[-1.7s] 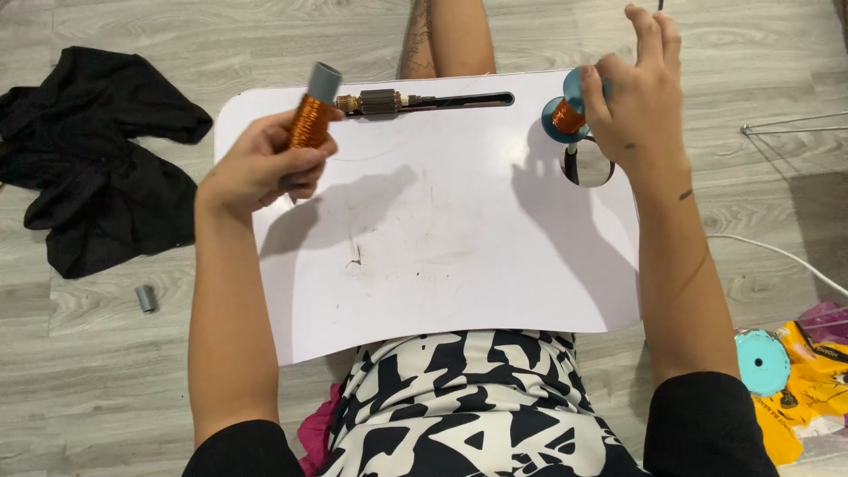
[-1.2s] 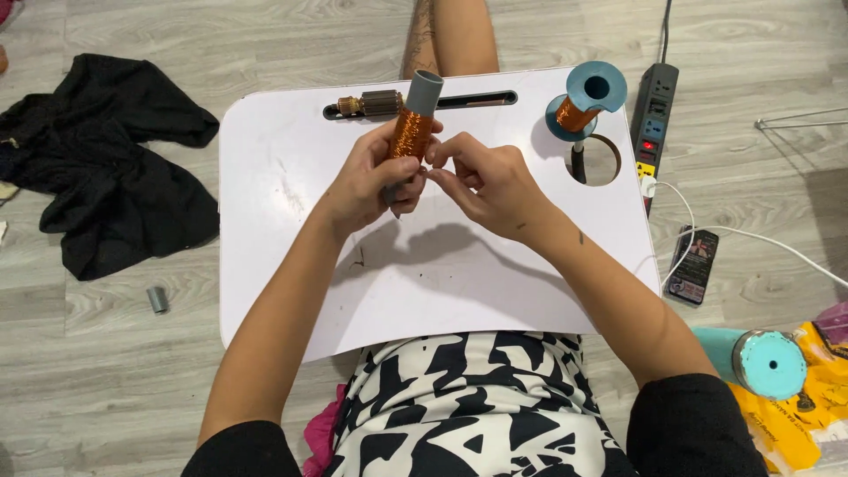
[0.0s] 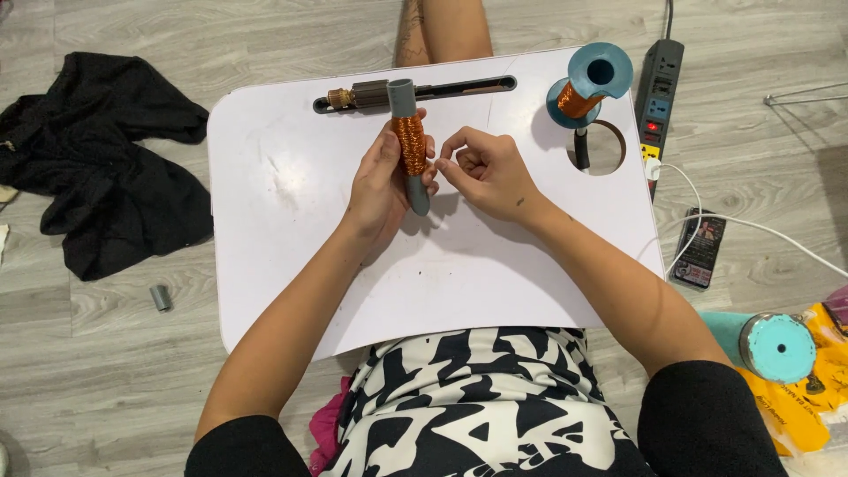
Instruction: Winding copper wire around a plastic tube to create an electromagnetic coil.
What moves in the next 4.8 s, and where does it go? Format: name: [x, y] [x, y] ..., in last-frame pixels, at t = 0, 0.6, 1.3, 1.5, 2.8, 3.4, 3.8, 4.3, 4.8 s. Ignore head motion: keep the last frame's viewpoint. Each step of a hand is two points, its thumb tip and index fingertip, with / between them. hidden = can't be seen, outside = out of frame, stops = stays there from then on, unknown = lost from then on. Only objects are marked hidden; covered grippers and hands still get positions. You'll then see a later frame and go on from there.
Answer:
grey plastic tube wound with copper wire: [409, 146] [406, 149] [419, 159] [417, 161] [408, 134] [434, 175] [408, 135] [433, 168] [441, 180]
blue spool of copper wire: [584, 90] [584, 90] [584, 90] [584, 90] [563, 101] [553, 102] [519, 129] stops
left hand: [386, 128]/[424, 110] [411, 140]/[432, 116] [416, 165]/[414, 127] [410, 166]/[405, 132] [413, 148]/[389, 116] [439, 194]/[425, 150] [415, 155]/[391, 119] [436, 186]/[424, 145] [443, 198]/[434, 158]
right hand: [442, 163]/[442, 162] [440, 162]/[440, 160] [456, 147]/[450, 142] [449, 148]/[434, 146] [431, 189]/[426, 188] [460, 146]/[444, 150] [428, 193]/[421, 190] [470, 138]/[450, 138] [469, 139]/[453, 139]

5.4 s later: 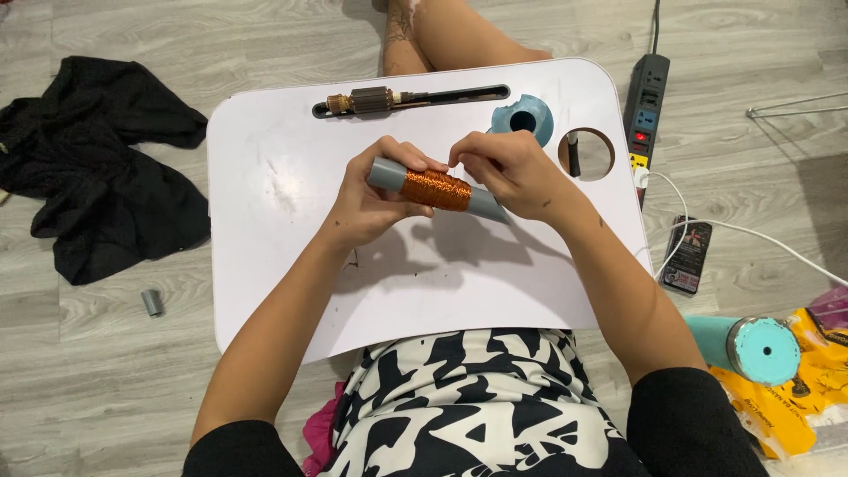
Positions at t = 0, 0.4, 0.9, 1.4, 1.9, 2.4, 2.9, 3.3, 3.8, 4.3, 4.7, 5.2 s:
grey plastic tube wound with copper wire: [436, 189] [398, 139] [394, 139] [400, 174] [410, 185] [419, 152] [413, 152] [401, 151] [291, 120] [195, 120] [395, 127] [403, 149]
blue spool of copper wire: [517, 134] [491, 152] [490, 161] [490, 161] [490, 161] [490, 161] [490, 161] [481, 168] [531, 142] [559, 112] [563, 105] [563, 105]
left hand: [436, 207]/[425, 166] [408, 158]/[376, 123] [406, 159]/[380, 122] [401, 194]/[401, 156] [408, 199]/[412, 158] [400, 153]/[418, 109] [424, 169]/[424, 117] [417, 173]/[417, 129] [307, 139]/[306, 88] [225, 139]/[214, 83] [414, 150]/[416, 97] [400, 132]/[416, 114]
right hand: [465, 151]/[445, 160] [426, 186]/[416, 184] [442, 173]/[427, 169] [439, 168]/[431, 169] [437, 175]/[429, 171] [443, 167]/[444, 161] [462, 147]/[475, 153] [467, 158]/[495, 185] [524, 106]/[554, 152] [553, 73]/[570, 126] [467, 149]/[466, 125] [441, 162]/[436, 160]

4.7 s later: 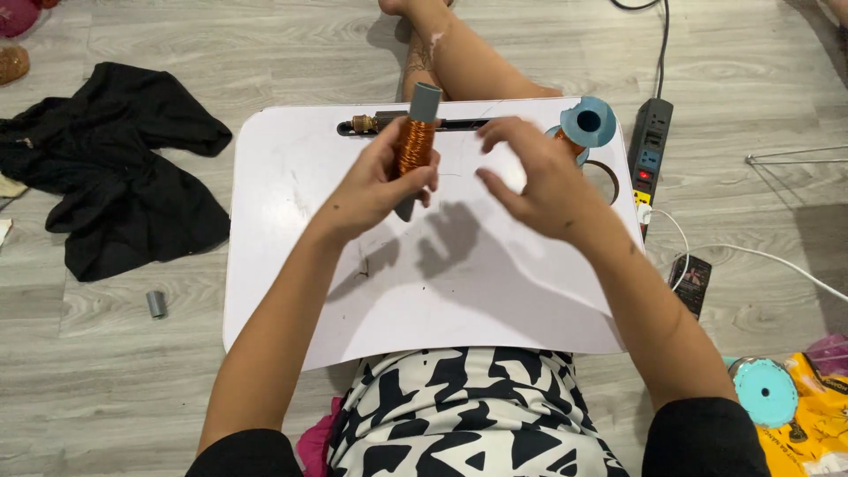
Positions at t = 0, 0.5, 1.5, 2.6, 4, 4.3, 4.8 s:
grey plastic tube wound with copper wire: [416, 147] [422, 167] [424, 168] [440, 184] [419, 222] [411, 165] [400, 170]
blue spool of copper wire: [578, 135] [578, 135] [578, 135] [542, 158] [512, 178] [494, 184] [483, 187]
left hand: [433, 169]/[438, 120] [421, 151]/[436, 136] [423, 188]/[409, 155] [435, 207]/[423, 169] [413, 238]/[417, 194] [409, 178]/[390, 145] [410, 177]/[418, 140]
right hand: [484, 172]/[484, 149] [457, 182]/[453, 180] [436, 240]/[430, 242] [446, 242]/[434, 242] [449, 178]/[431, 185] [419, 216]/[413, 218] [442, 177]/[428, 178]

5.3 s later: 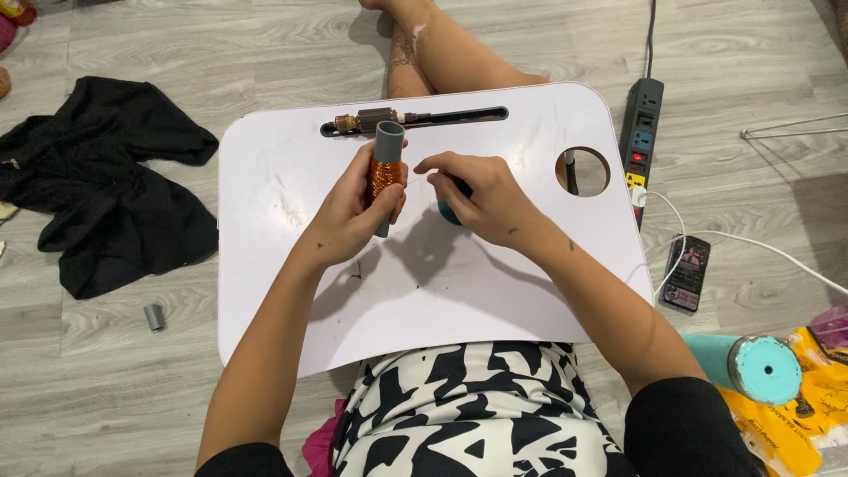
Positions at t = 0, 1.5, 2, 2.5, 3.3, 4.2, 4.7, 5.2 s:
grey plastic tube wound with copper wire: [386, 178] [87, 199] [399, 188] [414, 225] [397, 181] [405, 226] [404, 184] [414, 229]
blue spool of copper wire: [458, 196] [561, 133] [562, 135] [562, 135] [562, 135] [562, 135] [554, 142] [515, 152]
left hand: [398, 187]/[408, 142] [121, 214]/[121, 162] [408, 208]/[426, 179] [410, 242]/[438, 186] [403, 202]/[396, 184] [391, 222]/[401, 243] [398, 186]/[398, 212] [412, 231]/[400, 251]
right hand: [436, 171]/[420, 170] [560, 104]/[577, 142] [424, 213]/[425, 196] [434, 204]/[437, 204] [445, 227]/[440, 229] [428, 227]/[421, 223] [428, 223]/[426, 220] [433, 211]/[429, 206]

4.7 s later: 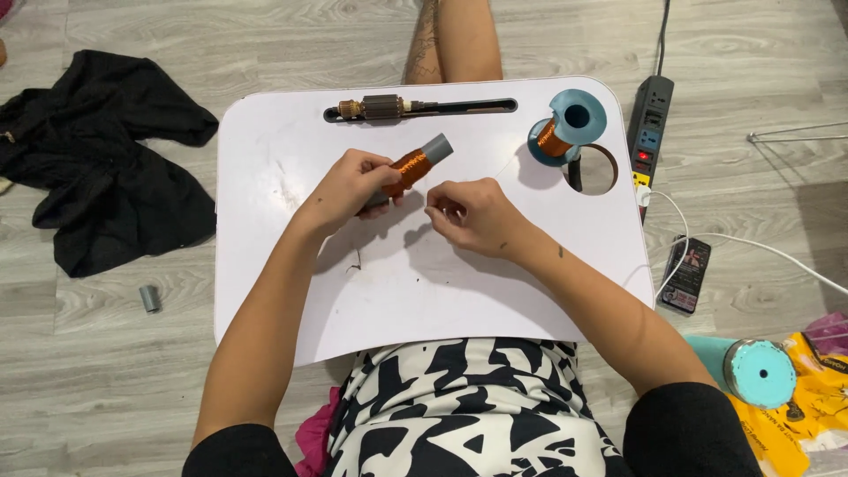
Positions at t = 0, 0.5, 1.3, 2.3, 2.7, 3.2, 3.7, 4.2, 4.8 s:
grey plastic tube wound with copper wire: [408, 171] [417, 218] [428, 260] [426, 239] [428, 252] [412, 230] [380, 172] [326, 128] [266, 88]
blue spool of copper wire: [564, 131] [524, 141] [497, 155] [486, 171] [481, 180] [481, 180] [503, 176] [554, 137] [562, 124]
left hand: [402, 174]/[401, 200] [416, 220]/[402, 240] [434, 260]/[409, 277] [425, 242]/[430, 251] [433, 256]/[419, 270] [415, 233]/[420, 223] [386, 184]/[378, 168] [328, 145]/[314, 114] [282, 101]/[260, 72]
right hand: [432, 212]/[430, 209] [438, 200]/[434, 194] [445, 196]/[444, 198] [449, 217]/[419, 205] [449, 216]/[420, 208] [486, 167]/[482, 137] [453, 191]/[475, 107] [513, 129]/[545, 61] [523, 102]/[554, 49]

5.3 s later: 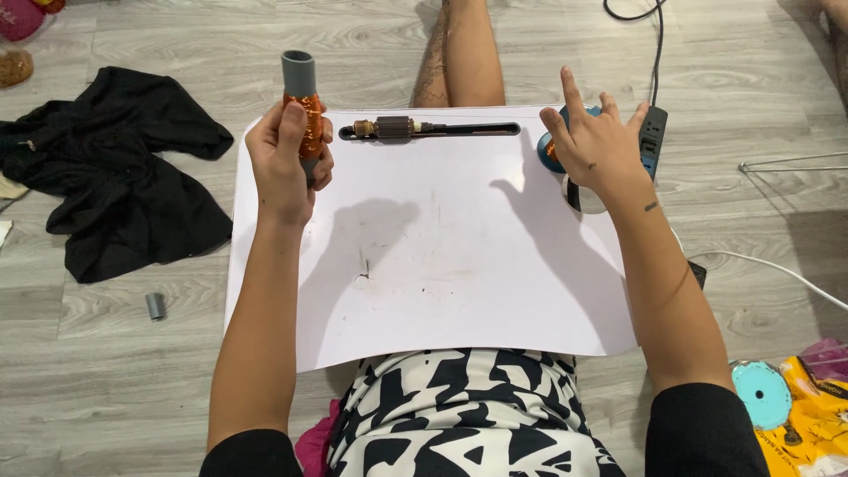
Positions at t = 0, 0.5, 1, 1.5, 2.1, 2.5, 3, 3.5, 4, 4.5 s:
grey plastic tube wound with copper wire: [305, 122] [173, 102] [29, 157] [394, 148] [441, 242] [420, 176] [432, 222] [437, 250] [435, 262] [441, 200]
blue spool of copper wire: [567, 142] [565, 145] [583, 139] [591, 138] stops
left hand: [295, 103]/[321, 106] [136, 92]/[187, 86] outside/[40, 148] [401, 150]/[407, 163] [431, 242]/[423, 263] [414, 184]/[407, 208] [427, 224]/[412, 248] [434, 252]/[417, 268] [420, 262]/[424, 279] [425, 202]/[427, 219]
right hand: [545, 110]/[570, 72] [544, 113]/[565, 77] [567, 108]/[581, 77] [484, 182]/[477, 136] [462, 195]/[460, 194] [456, 239]/[453, 239] [451, 234]/[463, 236] [461, 215]/[461, 215] [464, 212]/[462, 210] [465, 194]/[465, 195]

